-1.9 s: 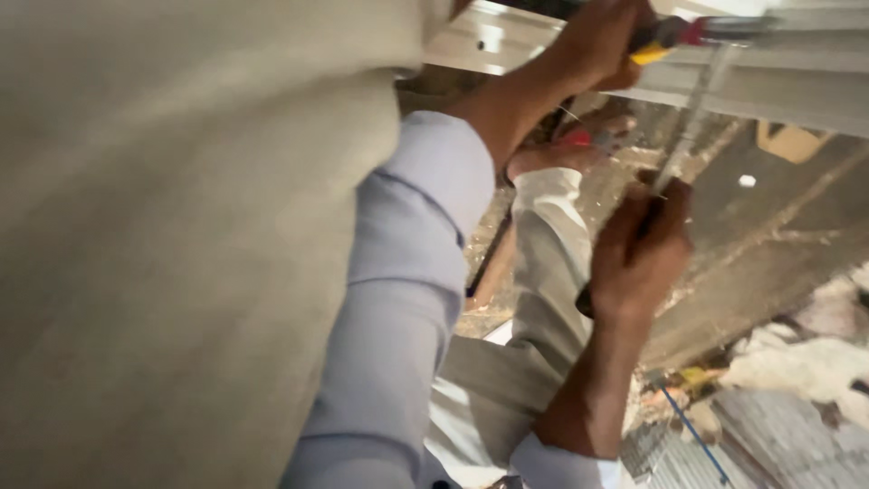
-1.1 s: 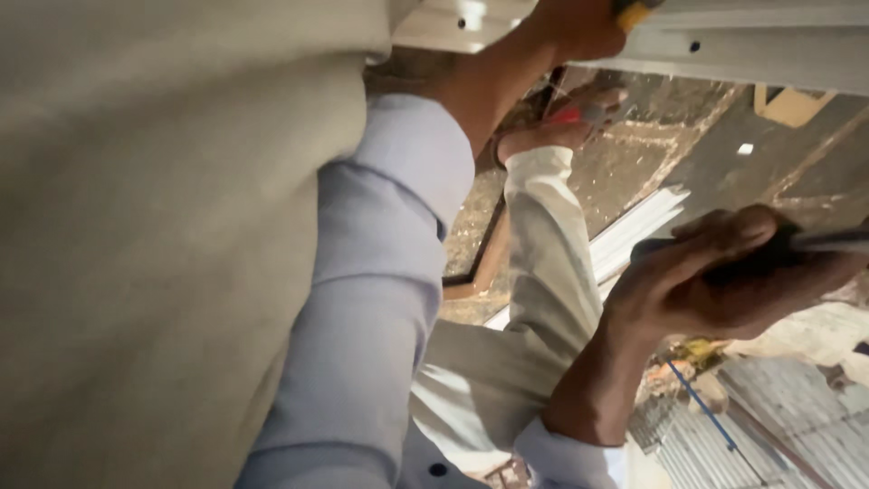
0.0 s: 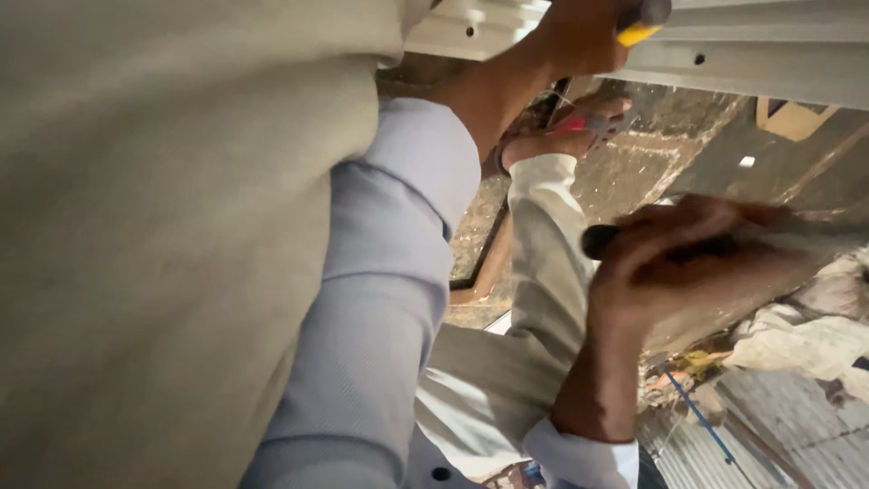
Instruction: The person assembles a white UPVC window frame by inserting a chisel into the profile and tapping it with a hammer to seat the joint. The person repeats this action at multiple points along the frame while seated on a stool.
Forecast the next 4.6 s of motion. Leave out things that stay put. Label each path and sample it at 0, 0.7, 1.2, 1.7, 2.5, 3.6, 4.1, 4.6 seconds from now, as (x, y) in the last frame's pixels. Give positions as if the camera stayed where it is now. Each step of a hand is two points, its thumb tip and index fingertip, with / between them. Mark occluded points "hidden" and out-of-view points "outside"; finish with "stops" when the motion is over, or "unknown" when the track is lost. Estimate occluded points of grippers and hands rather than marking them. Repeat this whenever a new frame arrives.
yellow and black chisel: (635, 27) (638, 28) (636, 25) (628, 21) (615, 26) (614, 37) (609, 40) (609, 41)
steel hammer with red tip: (801, 239) (673, 140) (716, 164) (734, 183) (608, 115) (766, 281) (771, 314) (749, 292)
left hand: (621, 42)/(642, 19) (620, 54)/(634, 17) (620, 45)/(640, 1) (609, 45)/(626, 12) (601, 39)/(625, 18) (598, 56)/(620, 15) (603, 67)/(632, 33) unknown
right hand: (690, 189)/(712, 177) (637, 196)/(700, 168) (639, 206)/(673, 200) (629, 216)/(654, 212) (575, 167)/(601, 157) (689, 242)/(696, 231) (703, 255)/(725, 240) (668, 225)/(684, 219)

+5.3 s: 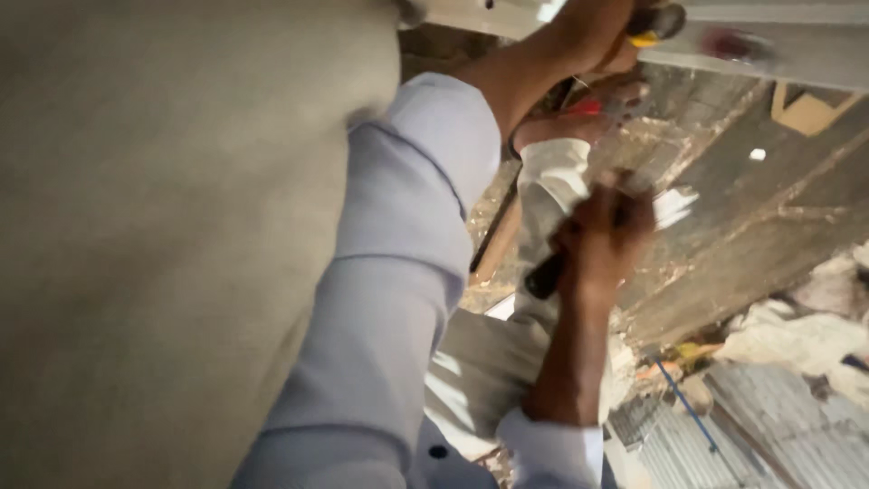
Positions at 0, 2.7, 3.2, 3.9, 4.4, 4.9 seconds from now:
yellow and black chisel: (646, 31) (607, 44) (593, 27) (564, 11) (550, 40) (541, 76)
steel hammer with red tip: (652, 156) (805, 266) (683, 296) (664, 263) stops
left hand: (630, 52)/(657, 14) (613, 54)/(618, 46) (585, 66)/(612, 48) outside/(569, 1) (576, 44)/(558, 49) (574, 72)/(558, 75)
right hand: (617, 183)/(629, 183) (680, 218)/(683, 222) (613, 281)/(615, 282) (597, 266)/(600, 269) stops

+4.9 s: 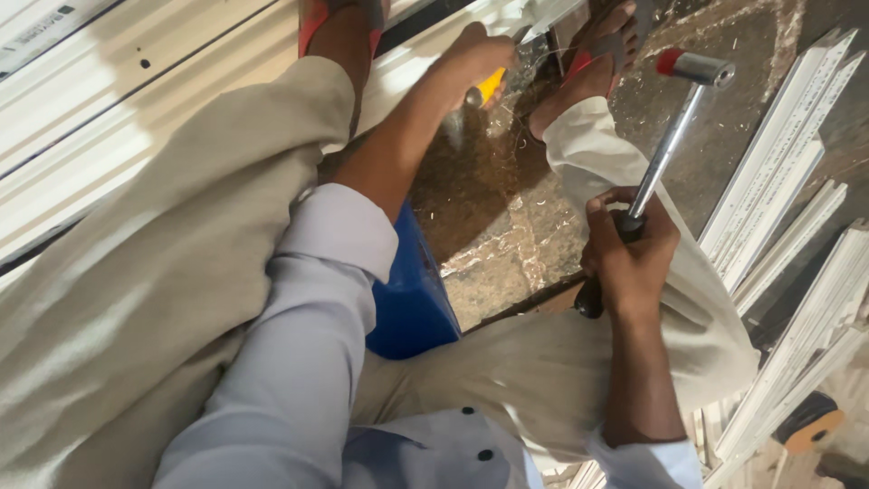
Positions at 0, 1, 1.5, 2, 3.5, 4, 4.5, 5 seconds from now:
yellow and black chisel: (493, 79) (471, 51) (473, 38) (498, 63) (456, 92) (468, 88) (471, 74) (473, 71)
steel hammer with red tip: (660, 158) (656, 158) (640, 156) (634, 146) (653, 154) (639, 153) (635, 156) (624, 155)
left hand: (515, 56)/(507, 67) (485, 39)/(478, 51) (497, 36)/(483, 51) (516, 38)/(508, 48) (471, 64)/(463, 87) (482, 74)/(482, 85) (473, 48)/(502, 77) (480, 48)/(501, 67)

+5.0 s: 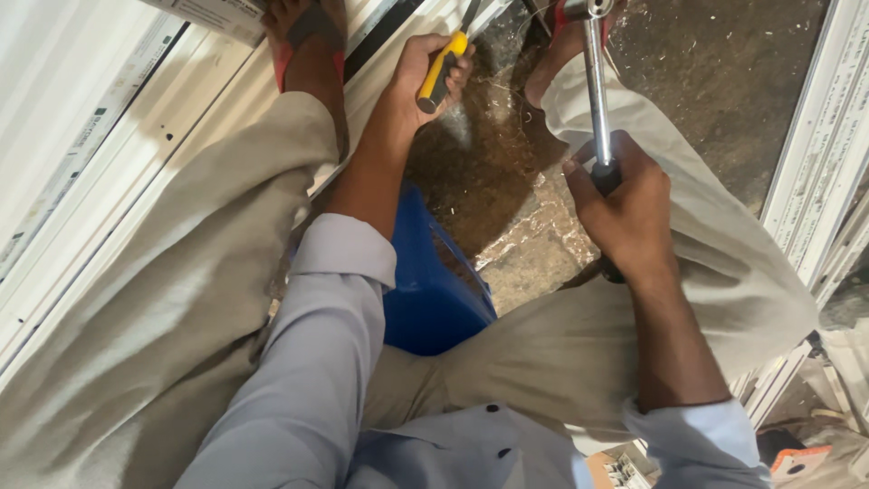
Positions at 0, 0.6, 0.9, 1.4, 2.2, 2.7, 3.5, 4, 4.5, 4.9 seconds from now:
yellow and black chisel: (447, 60) (447, 60) (448, 60) (445, 60) (444, 45) (439, 34) (439, 29) (440, 30) (443, 28) (450, 24)
steel hammer with red tip: (597, 102) (599, 105) (598, 105) (598, 108) (560, 120) (492, 129) (502, 136) (497, 140) stops
left hand: (447, 36)/(473, 48) (449, 33)/(474, 50) (451, 33)/(469, 52) (453, 32)/(468, 50) (455, 13)/(470, 26) (449, 6)/(473, 20) (443, 13)/(460, 15) (442, 14)/(463, 18) (451, 11)/(469, 15) (463, 0)/(467, 7)
right hand: (571, 167)/(586, 163) (575, 169)/(587, 164) (575, 170)/(587, 163) (574, 171)/(587, 164) (553, 171)/(565, 164) (508, 181)/(528, 157) (520, 192)/(540, 167) (516, 194)/(538, 173) (515, 196)/(535, 171) (513, 199)/(535, 166)

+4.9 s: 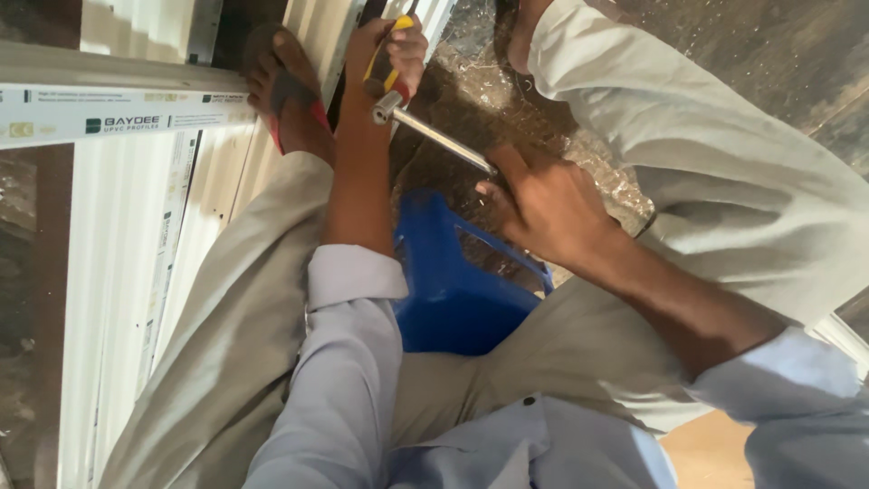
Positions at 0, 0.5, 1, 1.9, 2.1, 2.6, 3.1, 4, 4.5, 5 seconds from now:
steel hammer with red tip: (448, 143) (427, 129) (412, 130) (392, 213) (490, 118) (438, 123) (425, 131) (347, 238) (349, 215) (344, 294)
left hand: (396, 14)/(401, 19) (396, 5)/(395, 13) outside outside outside (388, 1)/outside (391, 4)/(401, 6) (385, 7)/(389, 20) (390, 9)/(407, 14) (391, 11)/(393, 17)
right hand: (487, 192)/(499, 154) (470, 182)/(482, 153) (458, 184)/(463, 150) (434, 211)/(448, 188) (493, 173)/(517, 129) (459, 168)/(481, 142) (455, 173)/(475, 159) (424, 225)/(433, 208) (418, 227)/(428, 201) (420, 240)/(427, 233)

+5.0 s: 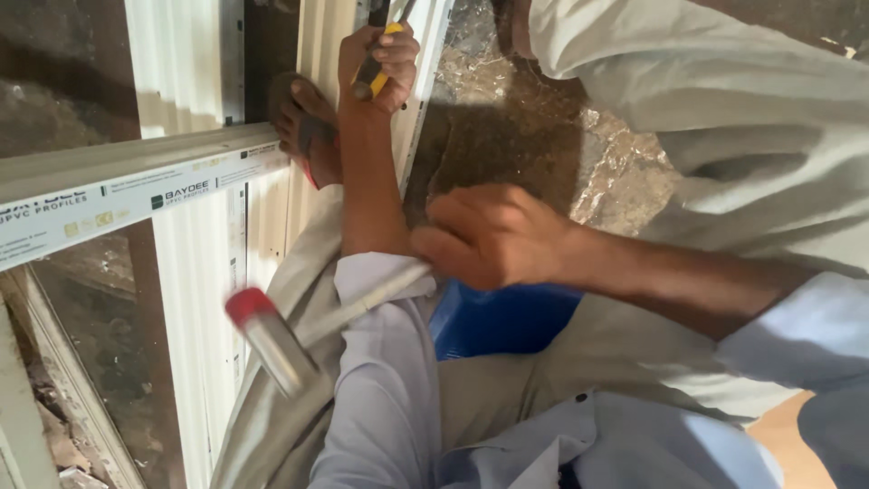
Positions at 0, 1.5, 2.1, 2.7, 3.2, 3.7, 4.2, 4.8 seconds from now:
steel hammer with red tip: (373, 297) (363, 284) (391, 180) (426, 139) (434, 129) (470, 94) (414, 146) (373, 193)
left hand: (385, 20)/(388, 26) (379, 20)/(391, 26) (383, 21)/(399, 21) (394, 24)/(401, 32) (387, 23)/(396, 32) (388, 20)/(406, 27) (386, 23)/(394, 31) (372, 30)/(383, 36)
right hand: (438, 234)/(444, 226) (424, 241)/(433, 227) (439, 183)/(446, 164) (453, 168)/(468, 150) (471, 161)/(479, 135) (477, 146)/(490, 106) (444, 179)/(461, 155) (426, 218)/(438, 197)

